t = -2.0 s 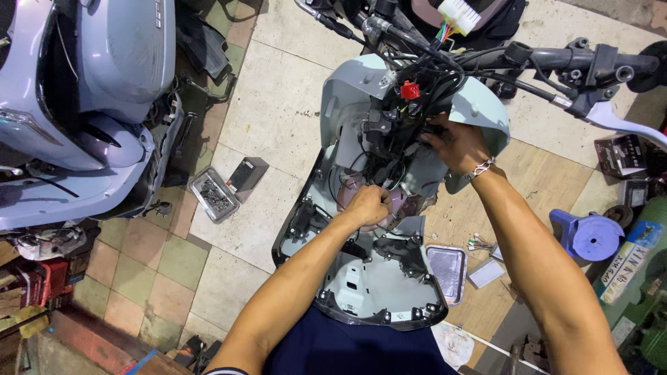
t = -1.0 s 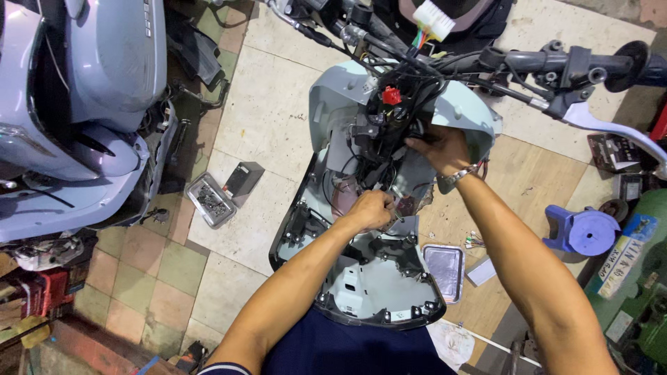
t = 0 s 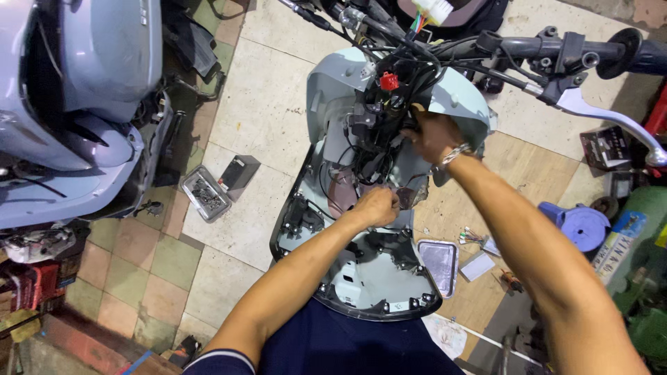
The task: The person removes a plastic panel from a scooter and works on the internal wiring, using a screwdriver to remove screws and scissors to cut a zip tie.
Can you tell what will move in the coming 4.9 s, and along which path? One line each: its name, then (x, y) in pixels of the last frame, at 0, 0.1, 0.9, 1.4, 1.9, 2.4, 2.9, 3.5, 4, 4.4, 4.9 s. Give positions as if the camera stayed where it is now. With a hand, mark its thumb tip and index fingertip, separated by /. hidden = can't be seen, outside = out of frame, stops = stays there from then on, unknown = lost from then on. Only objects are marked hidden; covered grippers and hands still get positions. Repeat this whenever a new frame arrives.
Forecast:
pale blue plastic scooter panel: (354, 266) (354, 261) (331, 254) (332, 231) (323, 247) stops
small yellow-handled screwdriver: hidden hidden hidden hidden (394, 98) (418, 114) (469, 173) (404, 157) (402, 156) (401, 152) (400, 148)
left hand: (393, 209)/(393, 209) (389, 209)/(387, 209) (362, 205)/(363, 198) (428, 193)/(415, 184) (431, 132)/(421, 130) (419, 116)/(411, 121) (462, 184)/(449, 186) (407, 155)/(401, 156) (405, 152)/(399, 155) (410, 133)/(395, 146) (405, 143)/(402, 147)
right hand: (406, 132)/(416, 104) (412, 142)/(422, 114) (422, 170)/(423, 168) (417, 163)/(415, 164) (499, 139)/(495, 140) (502, 156)/(499, 156) (445, 155)/(438, 166) (401, 134)/(398, 142) (402, 132)/(399, 139) (397, 133)/(393, 134) (403, 132)/(402, 136)

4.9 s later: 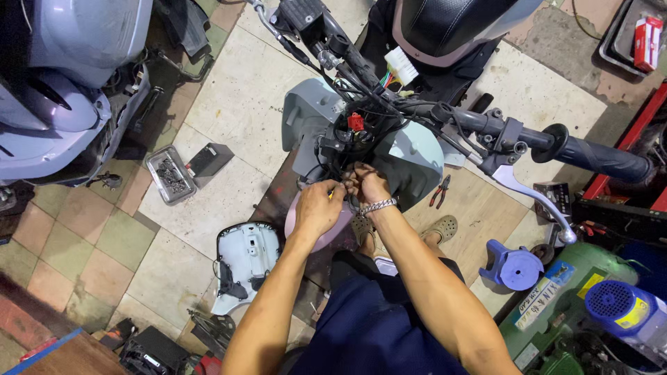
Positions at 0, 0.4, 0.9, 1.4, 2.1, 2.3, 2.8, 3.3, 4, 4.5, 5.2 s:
small yellow-handled screwdriver: (332, 193) (335, 198) hidden hidden (321, 231) (323, 225) (321, 214) (313, 215) (311, 218) (322, 213) (335, 244)
left hand: (342, 186)/(342, 187) (344, 191)/(344, 191) (357, 185)/(356, 188) (356, 190)/(354, 193) (318, 243)/(321, 243) (320, 236)/(324, 235) (323, 224)/(324, 221) (318, 226)/(319, 223) (316, 232)/(319, 229) (325, 228)/(327, 224) (335, 255)/(335, 261)
right hand: (356, 166)/(354, 170) (359, 166)/(353, 168) (360, 163)/(355, 166) (364, 167)/(359, 171) (393, 211)/(389, 213) (385, 215)/(389, 213) (365, 170)/(375, 160) (364, 170)/(375, 149) (351, 171)/(364, 150) (352, 174)/(360, 154) (360, 195)/(366, 184)

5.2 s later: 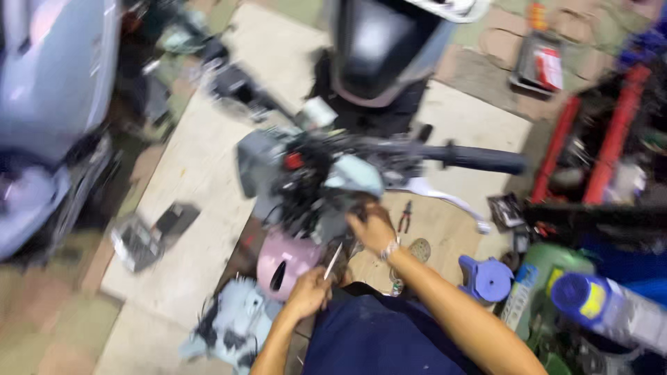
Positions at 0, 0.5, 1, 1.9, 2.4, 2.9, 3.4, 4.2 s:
small yellow-handled screwdriver: (331, 264) (498, 222) (627, 142) outside outside outside outside (477, 167)
long screwdriver with dark olive handle: hidden hidden hidden outside outside outside outside (485, 257)
left hand: (332, 276)/(333, 282) (504, 225)/(498, 223) (636, 134)/(620, 140) outside outside outside (633, 37)/(625, 23) (490, 256)/(486, 262)
right hand: (350, 214)/(355, 203) (508, 214)/(503, 216) outside/(665, 152) outside outside outside outside (480, 168)/(462, 174)

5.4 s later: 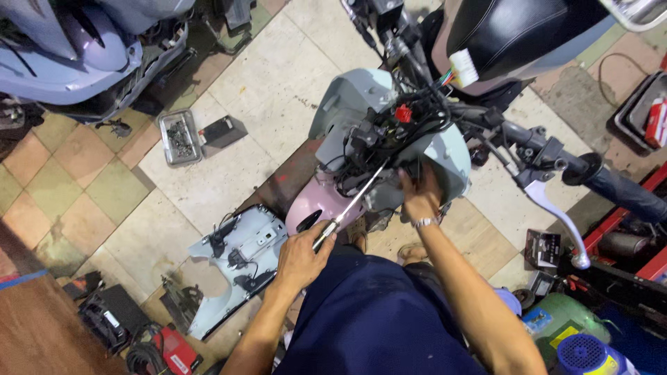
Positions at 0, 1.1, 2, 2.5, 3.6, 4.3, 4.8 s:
long screwdriver with dark olive handle: (349, 206) (372, 186) (354, 207) (347, 217) (344, 219) (339, 219) (345, 198)
left hand: (333, 233)/(330, 220) (354, 214)/(348, 200) (344, 236)/(334, 227) (339, 245)/(329, 228) (337, 245)/(331, 229) (331, 244)/(325, 229) (337, 218)/(335, 204)
right hand: (400, 174)/(415, 162) (407, 173)/(423, 162) (403, 169)/(420, 154) (393, 159)/(414, 143) (394, 166)/(406, 150) (401, 159)/(412, 148) (402, 171)/(419, 154)

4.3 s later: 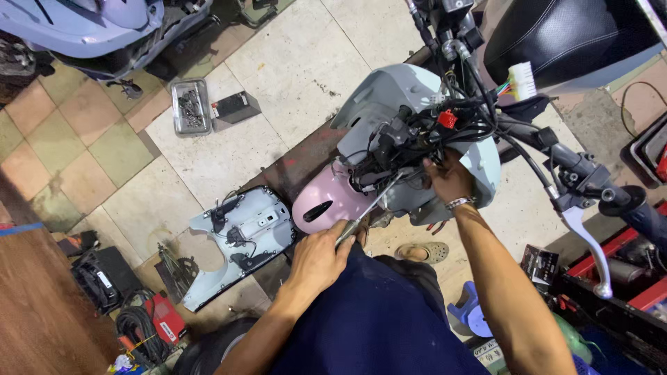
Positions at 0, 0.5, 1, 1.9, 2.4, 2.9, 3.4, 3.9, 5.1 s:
long screwdriver with dark olive handle: (365, 214) (375, 193) (385, 186) (393, 206) (364, 208) (357, 210) (355, 211) (359, 212) (617, 320)
left hand: (351, 237)/(345, 221) (362, 212)/(360, 197) (369, 207)/(365, 188) (385, 235)/(374, 216) (348, 240)/(342, 219) (342, 240)/(335, 220) (341, 239)/(335, 219) (344, 241)/(338, 218) (601, 341)/(586, 318)
right hand: (425, 160)/(437, 152) (425, 173)/(444, 158) (430, 180)/(448, 164) (425, 179)/(439, 165) (425, 165)/(432, 155) (421, 165)/(425, 164) (411, 172)/(428, 157) (420, 167)/(435, 150) (601, 314)/(586, 314)

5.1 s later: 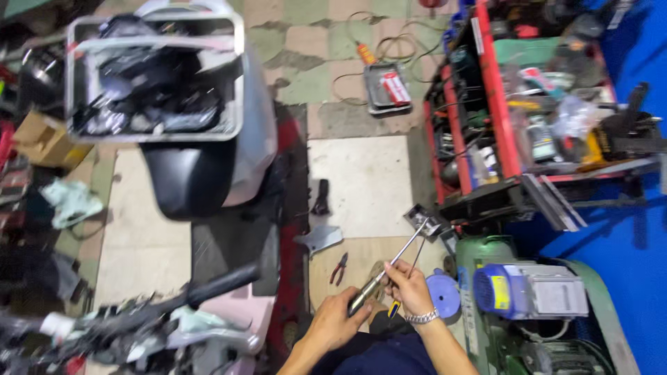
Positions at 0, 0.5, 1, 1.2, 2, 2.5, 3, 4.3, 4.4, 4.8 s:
small yellow-handled screwdriver: (406, 279) (421, 235) (399, 153) (396, 151) (421, 116) (439, 72) outside hidden hidden hidden
long screwdriver with dark olive handle: (388, 267) (398, 118) outside outside outside hidden hidden hidden hidden hidden
left hand: (372, 309)/(362, 298) (385, 138)/(381, 150) outside outside outside (430, 64)/(430, 71) outside (486, 49)/(493, 48) (566, 58)/(574, 52) outside
right hand: (390, 264)/(386, 274) (414, 210)/(404, 220) (394, 159)/(387, 160) (389, 150)/(382, 152) (416, 124)/(408, 124) (439, 78)/(430, 79) (425, 83)/(422, 86) (410, 111)/(408, 112) (410, 127)/(409, 128) (418, 140)/(417, 140)

